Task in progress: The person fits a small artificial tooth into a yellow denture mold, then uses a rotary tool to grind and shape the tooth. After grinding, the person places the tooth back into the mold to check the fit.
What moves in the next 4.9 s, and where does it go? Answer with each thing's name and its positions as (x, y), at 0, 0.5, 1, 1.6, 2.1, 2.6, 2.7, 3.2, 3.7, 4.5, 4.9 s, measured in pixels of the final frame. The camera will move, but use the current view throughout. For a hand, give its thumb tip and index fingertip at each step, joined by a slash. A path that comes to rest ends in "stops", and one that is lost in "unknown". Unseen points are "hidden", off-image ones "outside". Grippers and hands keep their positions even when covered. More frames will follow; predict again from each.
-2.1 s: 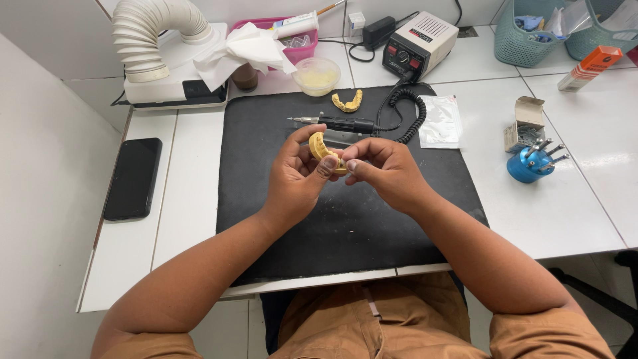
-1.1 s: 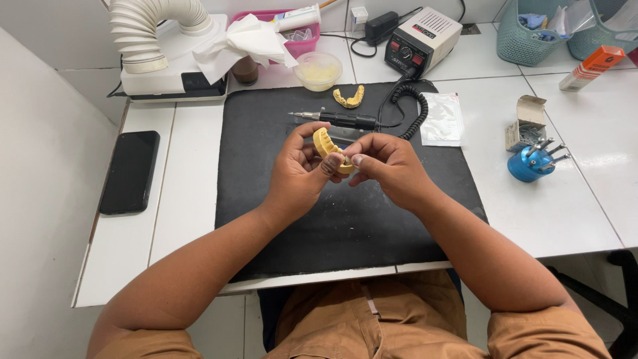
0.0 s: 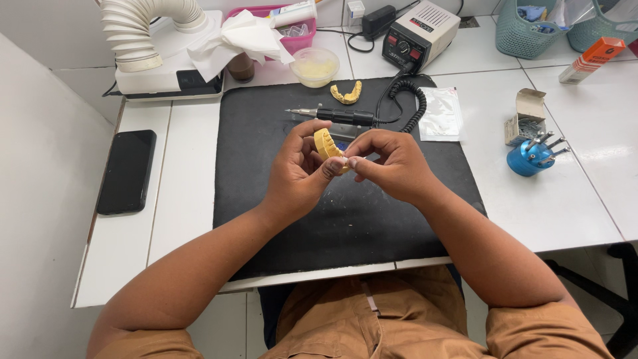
left hand: (340, 164)/(330, 125) (337, 163)/(328, 124) (338, 166)/(330, 125) (342, 176)/(332, 144) (341, 172)/(331, 136) (340, 171)/(331, 137) (340, 171)/(331, 137) (339, 171)/(331, 140) (344, 174)/(335, 144) (341, 172)/(334, 141) (339, 171)/(331, 139)

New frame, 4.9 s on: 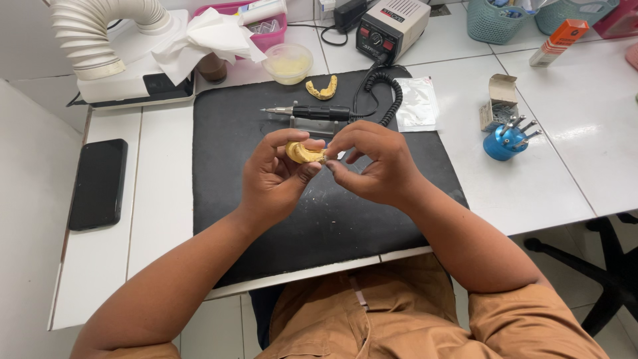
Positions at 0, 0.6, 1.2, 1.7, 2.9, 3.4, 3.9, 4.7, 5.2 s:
yellow denture mold: (306, 154) (308, 159) (307, 161) (318, 178) (328, 208) (318, 166) (318, 159) (330, 163) (315, 151)
small white artificial tooth: (325, 157) (327, 156) (328, 161) (338, 180) hidden hidden hidden hidden hidden
left hand: (317, 168)/(307, 135) (320, 174)/(312, 143) (308, 169)/(297, 140) (317, 196)/(306, 154) (344, 229)/(330, 228) (323, 176)/(311, 165) (324, 175)/(315, 153) (319, 168)/(317, 135) (314, 163)/(296, 131)
right hand: (331, 165)/(330, 155) (331, 167)/(332, 156) (329, 178)/(330, 152) (330, 203)/(345, 171) (344, 212)/(361, 202) (335, 170)/(348, 158) (339, 161)/(352, 144) (343, 149)/(345, 136) (328, 174)/(328, 148)

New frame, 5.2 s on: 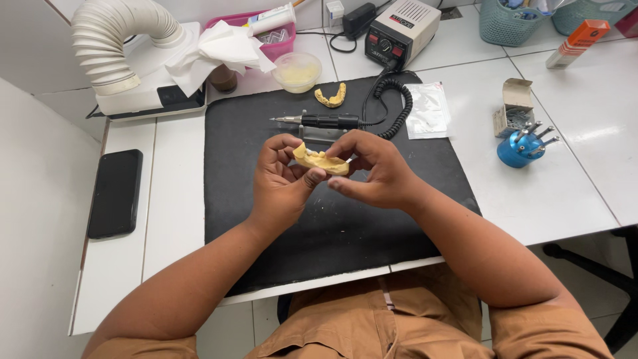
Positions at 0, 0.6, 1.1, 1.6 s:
yellow denture mold: (321, 163) (327, 178) (330, 160) (327, 159)
left hand: (320, 174)/(301, 143) (325, 194)/(311, 164) (314, 170)/(314, 169) (317, 179)/(305, 137)
right hand: (334, 185)/(333, 159) (339, 185)/(343, 173) (336, 177)/(334, 148) (339, 165)/(341, 156)

